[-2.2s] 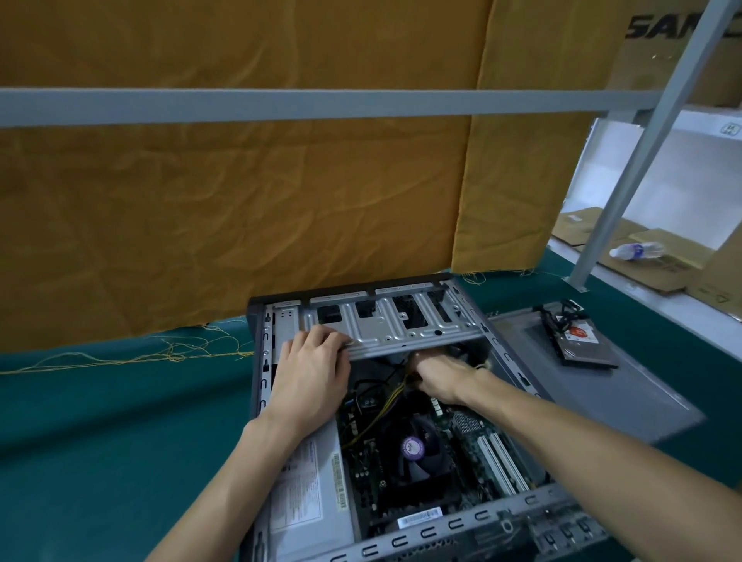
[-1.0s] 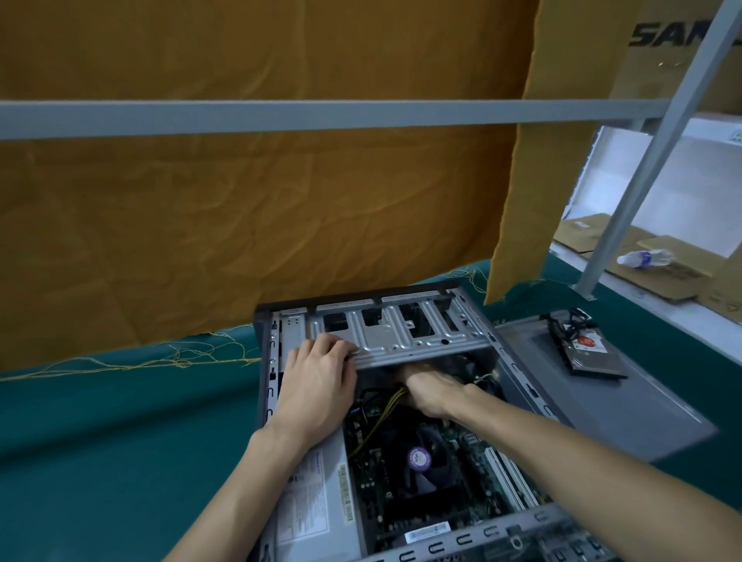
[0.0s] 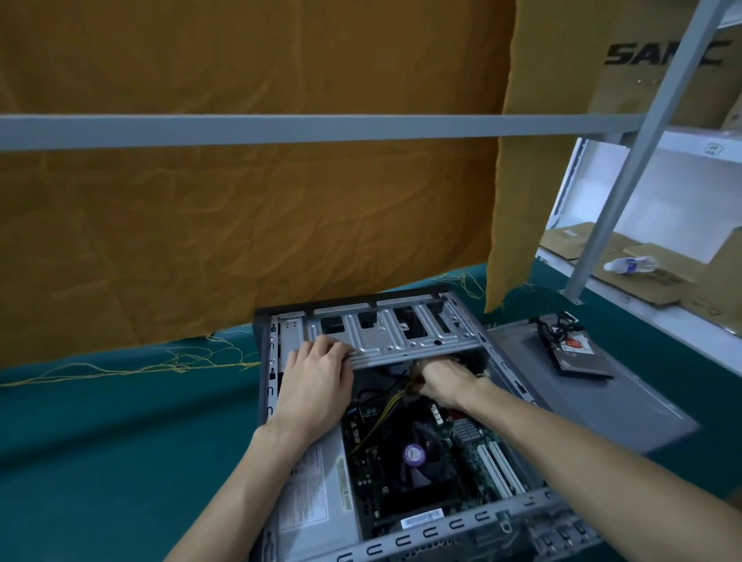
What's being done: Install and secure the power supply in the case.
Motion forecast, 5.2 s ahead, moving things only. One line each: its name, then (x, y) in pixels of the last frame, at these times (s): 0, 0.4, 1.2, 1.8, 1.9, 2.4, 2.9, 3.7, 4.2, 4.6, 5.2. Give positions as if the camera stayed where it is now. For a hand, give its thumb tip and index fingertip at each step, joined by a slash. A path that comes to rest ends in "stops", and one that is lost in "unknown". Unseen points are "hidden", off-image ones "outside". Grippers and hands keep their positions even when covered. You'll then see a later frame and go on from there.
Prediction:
gray and white screwdriver: hidden hidden hidden (522, 324) (517, 319) (502, 317) (495, 311) (520, 342) (520, 319) (494, 305) (499, 312)
left hand: (347, 357)/(350, 347) (368, 356)/(368, 346) (440, 334)/(428, 324) (436, 329)/(429, 318) (436, 319)/(433, 309) stops
right hand: (416, 388)/(421, 383) (440, 370)/(432, 368) (511, 401)/(503, 390) (511, 331)/(514, 330) (501, 324)/(509, 323) (482, 325)/(492, 324) (492, 326)/(496, 323) (513, 358)/(512, 355) (515, 323)/(512, 328) (480, 309)/(487, 310) (491, 319)/(495, 321)

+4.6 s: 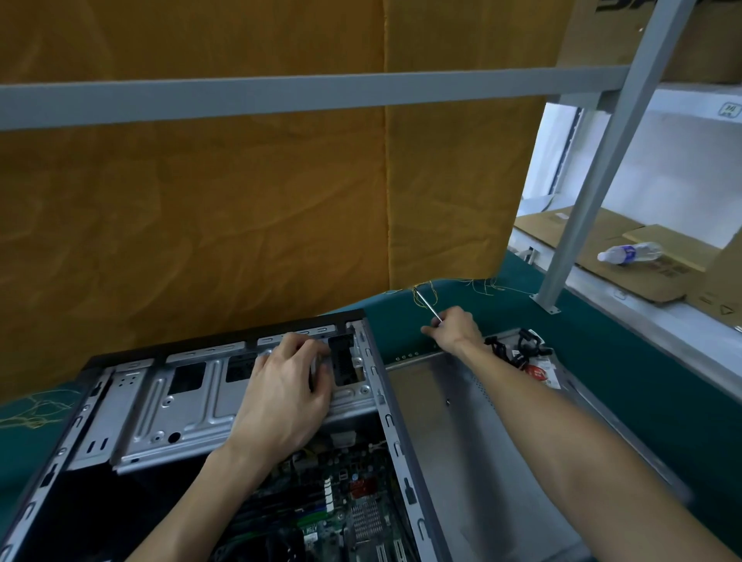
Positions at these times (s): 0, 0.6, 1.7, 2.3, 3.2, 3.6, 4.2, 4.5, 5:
gray and white screwdriver: (442, 322) (447, 332) (452, 393) (465, 380) outside hidden hidden hidden hidden
small metal screw: hidden hidden hidden (416, 368) outside outside outside outside outside
left hand: (324, 361)/(327, 355) (323, 363)/(327, 354) (322, 367)/(326, 356) (365, 369)/(380, 359) outside unknown
right hand: (424, 327)/(435, 329) (437, 340)/(442, 343) (438, 413)/(436, 394) (417, 376)/(422, 362) outside unknown

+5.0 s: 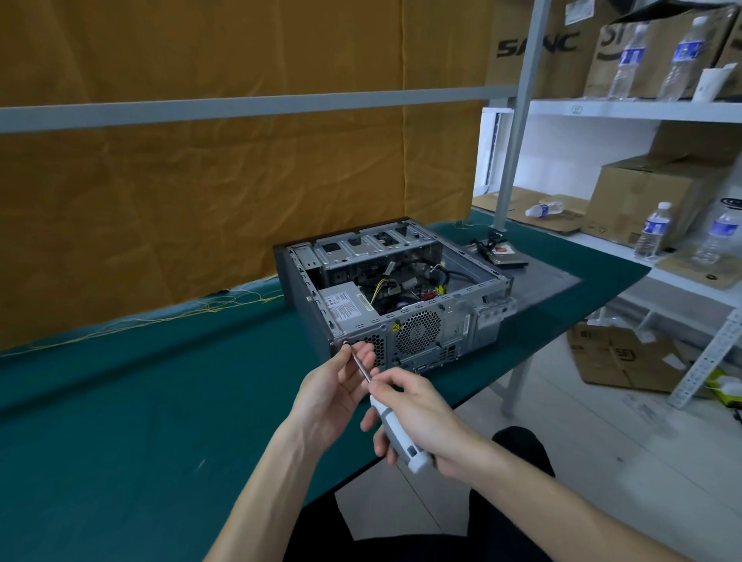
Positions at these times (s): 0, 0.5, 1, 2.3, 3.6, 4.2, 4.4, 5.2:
gray and white screwdriver: (383, 406) (381, 408) (380, 412) (385, 405) (384, 397) (385, 390) (377, 396) (376, 396)
left hand: (352, 346)/(370, 347) (354, 348)/(369, 352) (358, 353)/(375, 355) (363, 352)/(381, 358) (331, 338)/(340, 358) (336, 330)/(350, 320) (337, 329)/(350, 319) (340, 337)/(349, 320)
right hand: (367, 383)/(364, 393) (359, 386)/(363, 406) (361, 388)/(359, 412) (374, 385)/(371, 408) (376, 381)/(370, 407) (372, 393)/(395, 404) (361, 374)/(355, 400) (358, 376)/(364, 404)

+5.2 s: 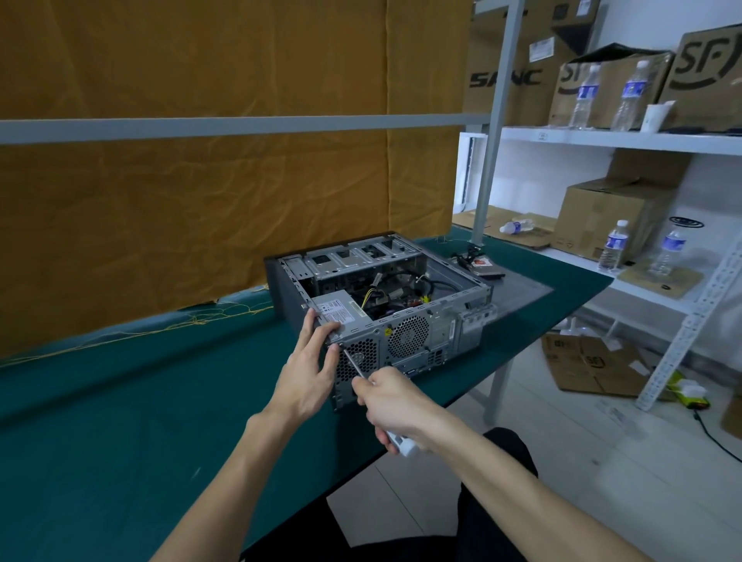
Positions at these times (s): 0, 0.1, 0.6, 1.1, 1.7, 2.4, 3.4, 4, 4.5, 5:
gray and white screwdriver: (373, 394) (375, 394) (480, 272) (430, 255) (455, 253) (448, 276) (455, 222) (414, 290) (416, 364) (395, 423)
small metal screw: (344, 350) (345, 350) (343, 330) stops
small metal screw: hidden hidden hidden hidden hidden hidden (437, 210) (371, 254) (358, 324) (356, 382)
left hand: (337, 341)/(344, 325) (339, 340)/(346, 325) (331, 293)/(317, 277) (357, 272)/(355, 254) (398, 241)/(392, 236) (400, 245)/(391, 240) (433, 211)/(436, 209) (364, 249)/(370, 251) (352, 312)/(361, 323) (356, 381)/(364, 382)
right hand: (356, 375)/(362, 402) (356, 375)/(362, 401) (467, 271)/(479, 288) (448, 264)/(441, 257) (444, 250)/(448, 258) (446, 278)/(444, 281) (436, 209)/(431, 220) (407, 286)/(401, 284) (406, 355)/(398, 354) (382, 409)/(380, 411)

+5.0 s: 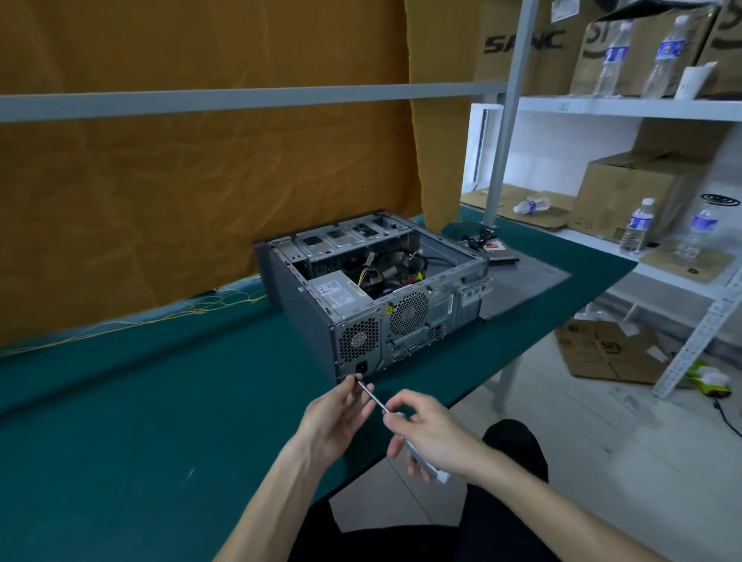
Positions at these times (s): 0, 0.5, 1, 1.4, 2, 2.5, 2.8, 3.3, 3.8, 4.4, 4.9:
gray and white screwdriver: (398, 426) (383, 426) (384, 436) (385, 428) (382, 423) (379, 424) (376, 423) (381, 428) (382, 426) (380, 426) (374, 425)
left hand: (357, 379)/(366, 380) (351, 389)/(358, 389) (355, 390)/(361, 391) (360, 387)/(370, 391) (363, 386)/(372, 393) (355, 388)/(373, 389) (356, 388)/(371, 389) (355, 392)/(369, 390) (355, 395)/(368, 393) (358, 397)/(367, 392) (361, 401)/(364, 393)
right hand: (384, 412)/(382, 413) (370, 411)/(369, 416) (365, 418)/(381, 428) (374, 417)/(379, 436) (379, 421)/(391, 436) (380, 414)/(373, 434) (379, 415)/(380, 439) (380, 423)/(372, 445) (376, 435)/(393, 448) (375, 428)/(386, 454) (374, 418)/(377, 449)

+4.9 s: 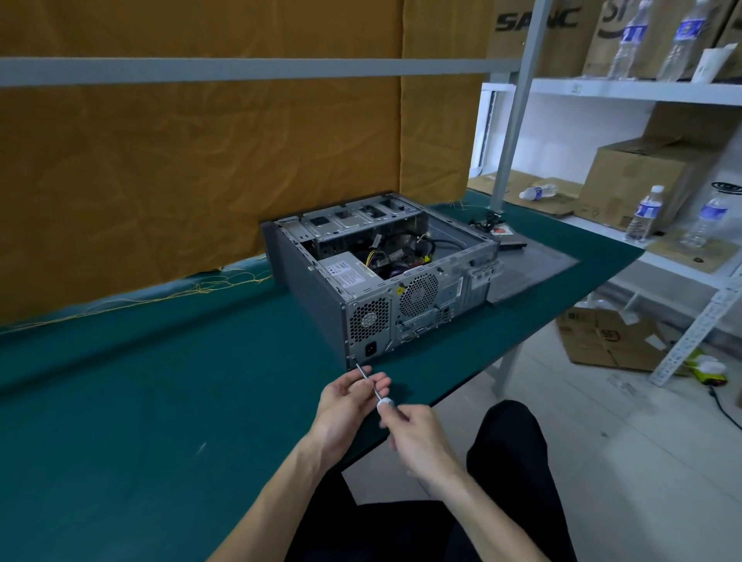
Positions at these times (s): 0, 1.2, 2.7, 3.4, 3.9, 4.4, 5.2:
gray and white screwdriver: (385, 403) (380, 397) (399, 352) (480, 301) (520, 251) (463, 241) (482, 201)
small metal screw: hidden hidden hidden hidden hidden (455, 248) (458, 204)
left hand: (371, 381)/(373, 373) (361, 367)/(367, 364) (366, 315)/(377, 308) (380, 268)/(376, 303) (453, 217)/(448, 211) (452, 212)/(450, 216) (457, 202)/(454, 196)
right hand: (385, 397)/(388, 427) (382, 393)/(387, 425) (389, 345)/(407, 371) (480, 294)/(478, 327) (508, 252)/(511, 262) (460, 246)/(460, 248) (459, 204)/(459, 204)

